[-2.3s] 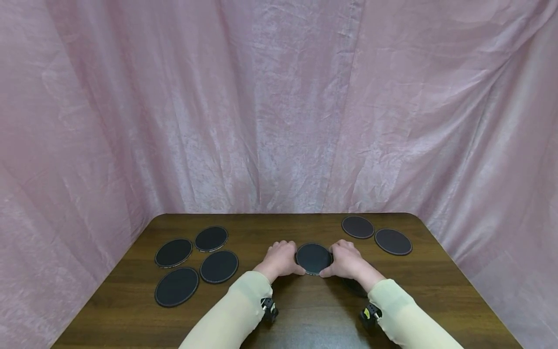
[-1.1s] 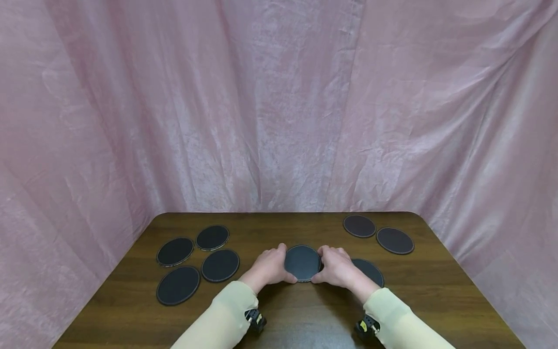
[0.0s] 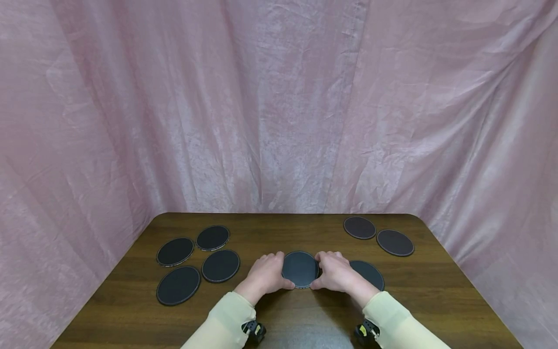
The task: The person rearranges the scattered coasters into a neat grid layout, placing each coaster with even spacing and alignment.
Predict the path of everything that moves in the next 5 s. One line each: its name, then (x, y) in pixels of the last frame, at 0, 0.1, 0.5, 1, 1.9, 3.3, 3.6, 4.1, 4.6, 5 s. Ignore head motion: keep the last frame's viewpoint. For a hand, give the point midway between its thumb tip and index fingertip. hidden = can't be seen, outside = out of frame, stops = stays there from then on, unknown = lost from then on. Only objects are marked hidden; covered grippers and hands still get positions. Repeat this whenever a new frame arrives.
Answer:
left hand: (286, 271) (286, 271) (286, 273) (286, 273) (296, 265) (344, 269) (346, 272) (347, 277) stops
right hand: (310, 273) (310, 273) (310, 274) (311, 273) (330, 267) (366, 270) (368, 274) (367, 278) (370, 280) (371, 281)

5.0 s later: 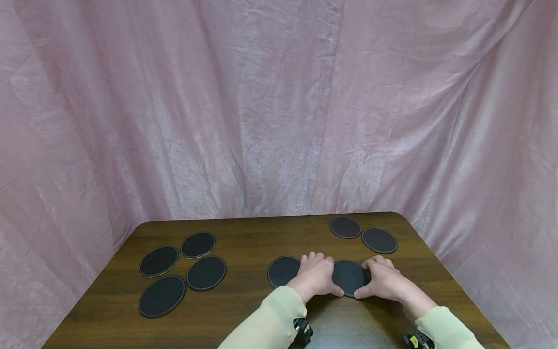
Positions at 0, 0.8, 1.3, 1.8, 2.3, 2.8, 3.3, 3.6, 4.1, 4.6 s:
black round coaster: (350, 278) (348, 276) (333, 270) (327, 267) (328, 268) (329, 269) (325, 270) stops
left hand: (334, 280) (333, 276) (319, 270) (313, 269) (315, 270) (305, 268) (304, 269) (304, 268) (304, 264) (307, 248)
right hand: (356, 280) (354, 276) (340, 270) (333, 267) (334, 269) (335, 269) (331, 272) (330, 272) (331, 269) (334, 251)

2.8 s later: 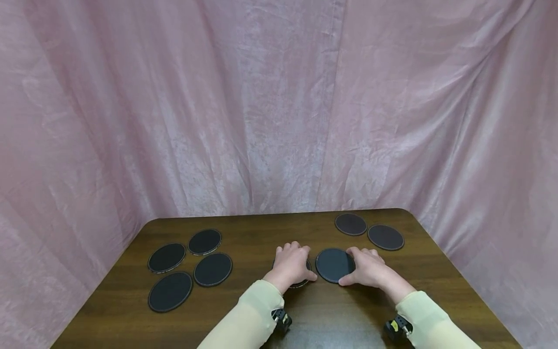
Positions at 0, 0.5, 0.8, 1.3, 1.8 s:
left hand: (310, 265) (309, 265) (309, 265) (310, 261) (312, 245)
right hand: (340, 266) (336, 269) (336, 269) (337, 266) (339, 248)

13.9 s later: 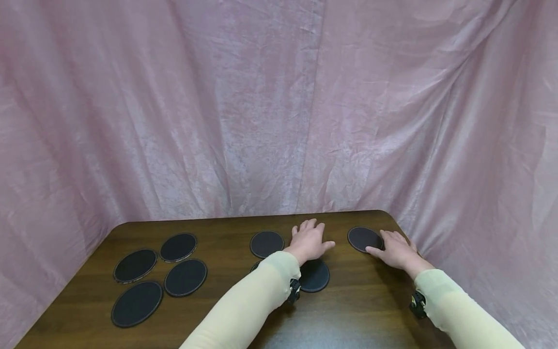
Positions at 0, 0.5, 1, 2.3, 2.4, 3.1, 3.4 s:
dark brown round coaster: (366, 240) (366, 240) (359, 242) (354, 246) (353, 246) (349, 240) (339, 235)
left hand: (325, 233) (329, 235) (329, 238) (337, 250) (336, 249) (334, 243) (325, 237)
right hand: (369, 237) (368, 238) (360, 241) (358, 255) (358, 254) (356, 242) (347, 236)

